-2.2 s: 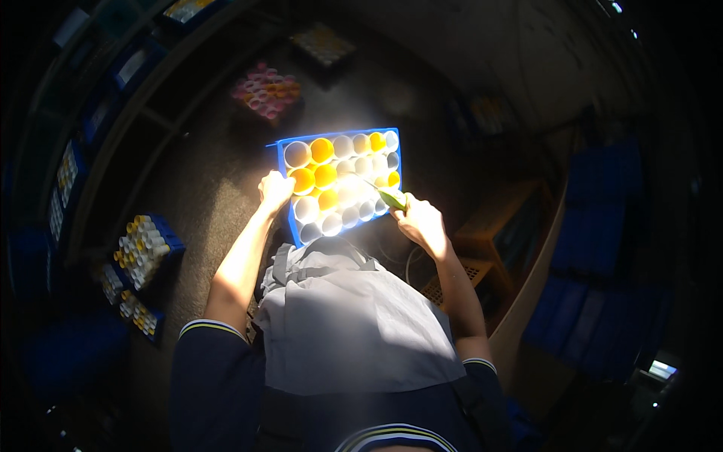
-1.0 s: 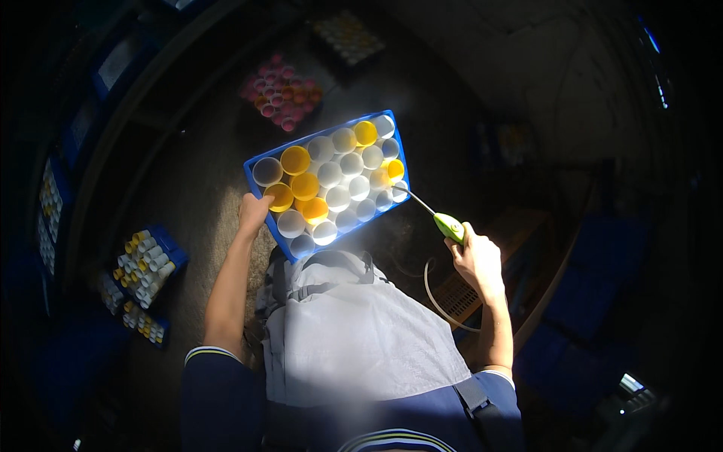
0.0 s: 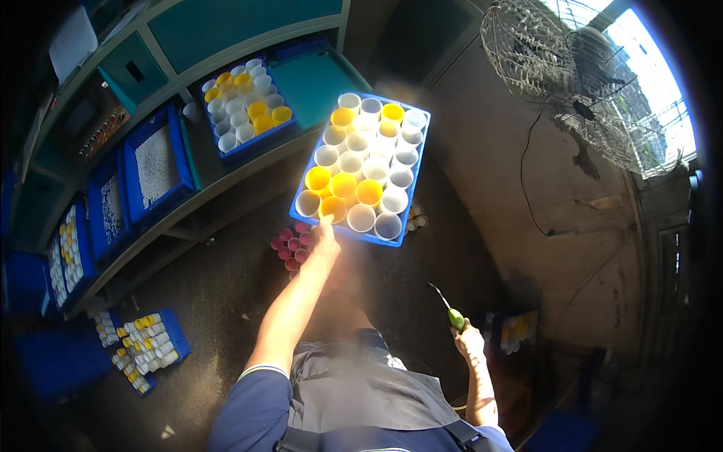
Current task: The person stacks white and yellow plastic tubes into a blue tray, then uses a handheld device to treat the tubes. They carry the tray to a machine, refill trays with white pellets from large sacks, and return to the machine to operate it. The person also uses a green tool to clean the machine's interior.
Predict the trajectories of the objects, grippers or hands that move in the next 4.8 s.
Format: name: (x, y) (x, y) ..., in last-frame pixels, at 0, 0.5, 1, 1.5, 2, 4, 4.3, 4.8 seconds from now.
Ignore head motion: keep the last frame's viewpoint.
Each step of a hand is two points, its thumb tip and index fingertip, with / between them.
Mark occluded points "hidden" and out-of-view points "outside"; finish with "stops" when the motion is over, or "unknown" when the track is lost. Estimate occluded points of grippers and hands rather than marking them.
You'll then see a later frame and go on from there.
blue tray of white and yellow tubes: (361, 167) (325, 80) (322, 71) stops
green air blow gun: (454, 318) (456, 310) (386, 325) (311, 387) (316, 427) hidden hidden hidden
blue plastic pellet bin: (108, 207) (108, 207) (108, 207) (108, 207) (108, 207) (117, 264) (125, 323) (170, 414)
blue plastic pellet bin: (156, 165) (156, 165) (156, 165) (156, 165) (156, 165) (156, 165) (158, 164) (158, 261)
left hand: (332, 212)/(331, 213) (335, 117)/(338, 116) (238, 291)/(236, 297) (215, 264)/(216, 267) (239, 341)/(241, 337) (129, 308)/(137, 305) (159, 379)/(161, 373) (221, 435)/(220, 431)
right hand: (453, 328)/(462, 324) (449, 323)/(457, 317) (373, 334)/(396, 326) (291, 390)/(303, 391) (304, 434)/(314, 428) (191, 197)/(196, 203) (197, 170)/(194, 178) (217, 254)/(217, 262)

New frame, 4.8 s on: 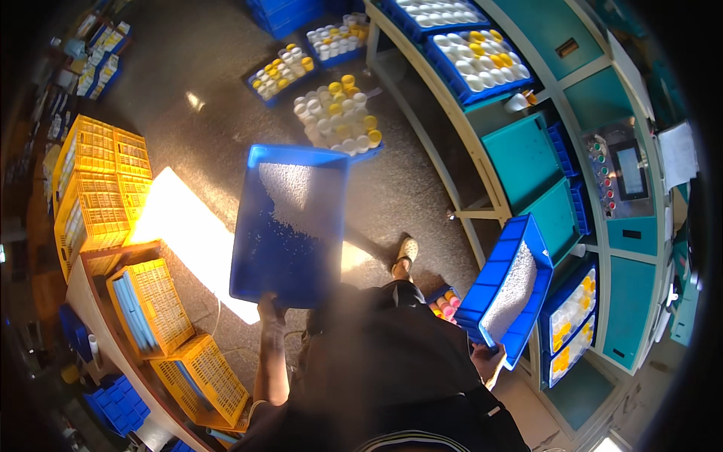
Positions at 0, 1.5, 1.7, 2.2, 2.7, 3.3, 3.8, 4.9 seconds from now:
blue plastic pellet bin: (290, 226) (123, 148) (124, 93) (147, 8) outside outside outside outside
blue plastic pellet bin: (507, 290) (156, 33) (160, 9) outside outside outside outside outside
left hand: (271, 291)/(272, 282) (128, 181)/(130, 180) (125, 123)/(126, 123) (139, 31)/(139, 33) outside outside outside outside
right hand: (495, 342)/(489, 341) (173, 30)/(174, 31) (175, 5)/(177, 6) outside outside outside outside outside

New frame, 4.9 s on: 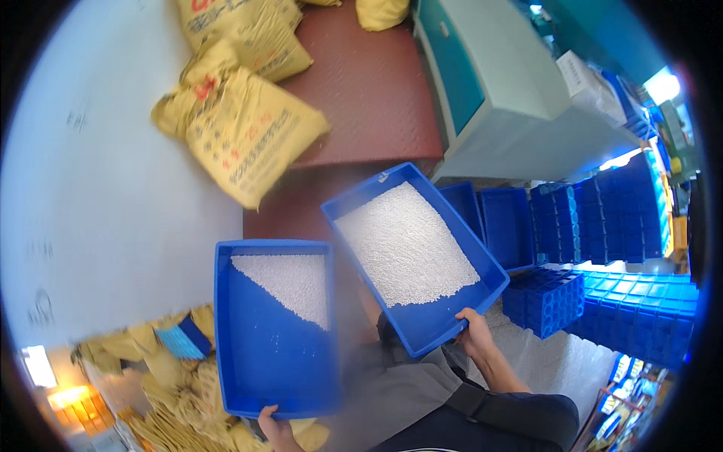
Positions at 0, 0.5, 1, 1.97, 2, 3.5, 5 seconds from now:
blue plastic pellet bin: (278, 328) (210, 126) (264, 3) outside outside outside outside
blue plastic pellet bin: (413, 255) (390, 85) (472, 56) (471, 81) stops
yellow pellet sack: (382, 11) (382, 11) (382, 11) (382, 11) (382, 11) outside outside
left hand: (274, 406)/(265, 392) (163, 228)/(172, 216) (200, 39)/(203, 42) outside outside outside outside
right hand: (459, 313)/(456, 308) (471, 151)/(466, 153) (487, 103)/(488, 107) outside outside outside outside

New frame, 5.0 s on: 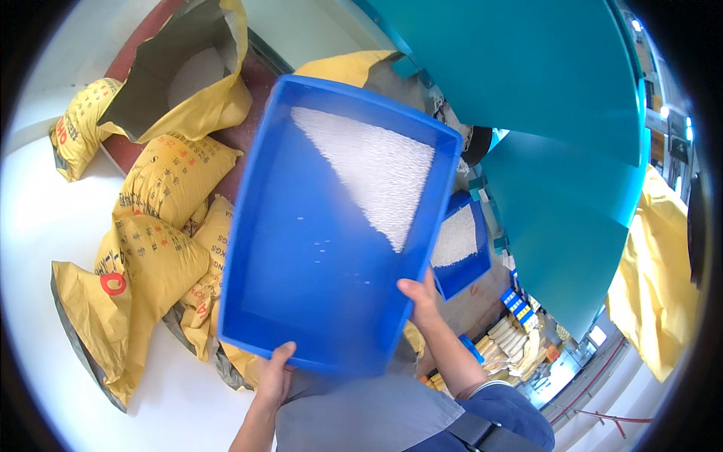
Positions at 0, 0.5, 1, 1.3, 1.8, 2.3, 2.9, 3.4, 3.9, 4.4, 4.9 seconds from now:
blue plastic pellet bin: (337, 226) (393, 224) (385, 202) (379, 182) (378, 165) (468, 252) (456, 175) (346, 219) (416, 229) (445, 229) (373, 218)
yellow pellet sack: (350, 70) (325, 107) (297, 125) (277, 141) (292, 144) (297, 177) (317, 173) (287, 166) (295, 169) (289, 211) (107, 283)
left hand: (290, 349)/(276, 325) (317, 132)/(306, 106) (300, 149)/(296, 152) (280, 157)/(275, 162) (270, 155)/(270, 159) (275, 250)/(281, 243) (289, 232)/(264, 231) (293, 204)/(299, 207) (298, 212)/(297, 214) (264, 243)/(270, 233) (49, 321)/(52, 290)
right hand: (403, 281)/(411, 245) (479, 264)/(465, 256) (417, 175)/(447, 149) (371, 179)/(402, 116) (364, 201)/(365, 126) (488, 293)/(523, 228) (467, 223)/(486, 164) (374, 238)/(361, 184) (441, 254)/(442, 200) (459, 257)/(479, 207) (382, 246)/(418, 209)

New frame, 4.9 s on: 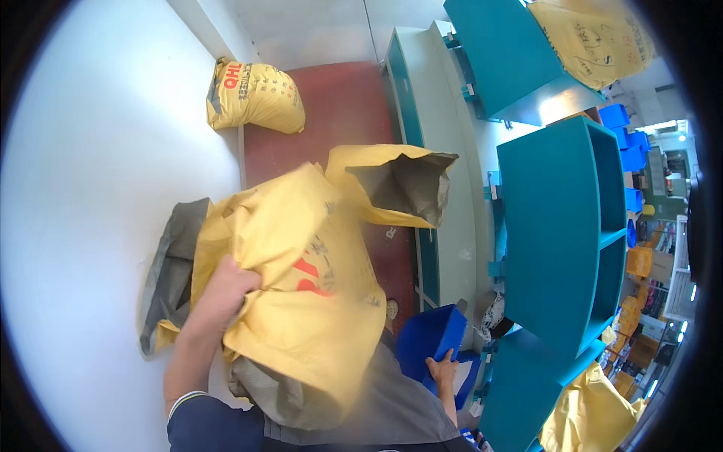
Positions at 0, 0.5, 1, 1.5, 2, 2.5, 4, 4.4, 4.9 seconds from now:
blue plastic pellet bin: (430, 342) (427, 345) (417, 353) (428, 342) (444, 333) (543, 379) (598, 422) stops
yellow pellet sack: (303, 288) (192, 151) (275, 169) stops
small metal slide plate: (461, 306) (461, 306) (461, 306) (461, 306) (461, 306) (461, 306) (492, 277) (493, 277) (496, 271)
left hand: (259, 281)/(270, 260) (135, 189)/(142, 181) (179, 178)/(178, 174) (333, 214)/(337, 206) (379, 305)/(374, 300) (481, 344)/(486, 334) (353, 307)/(352, 307) (347, 299)/(347, 300) (349, 300)/(349, 301)
right hand: (427, 360)/(455, 350) (421, 354)/(450, 352) (418, 362)/(451, 353) (451, 352)/(461, 360) (413, 368)/(429, 371) (549, 430)/(549, 418) (495, 277)/(493, 278) (497, 277)/(493, 277) (494, 271)/(489, 278)

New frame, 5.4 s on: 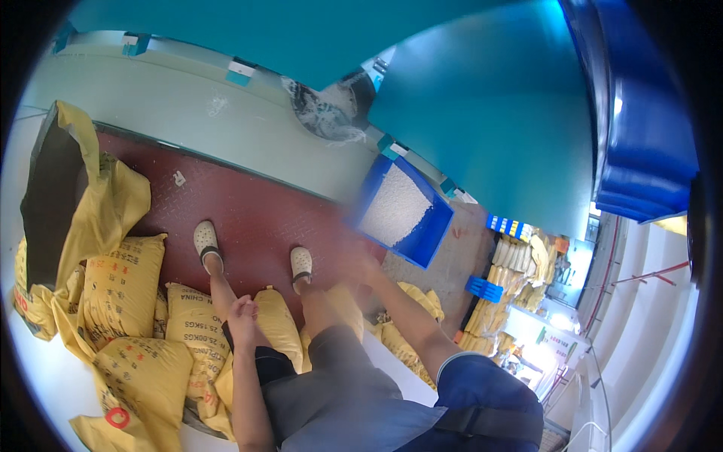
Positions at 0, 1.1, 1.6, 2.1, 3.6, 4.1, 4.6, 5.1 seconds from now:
blue plastic pellet bin: (402, 210) (278, 289) (240, 265) (252, 296) (217, 251) (210, 239) (209, 242) (205, 249)
handful of white pellets: hidden hidden hidden hidden (37, 245) (66, 265) (74, 255) (73, 250)
left hand: (248, 301)/(250, 297) (182, 346)/(163, 307) (61, 291)/(59, 243) (128, 201)/(127, 202) (31, 238)/(38, 224) (60, 250)/(72, 234) (65, 243)/(80, 226) (61, 234)/(79, 221)
right hand: (358, 239)/(345, 249) (323, 412)/(325, 396) (181, 261)/(183, 193) (176, 208)/(189, 176) (113, 172)/(127, 147) (102, 158)/(116, 138) (99, 164)/(106, 149) (101, 177)/(105, 156)

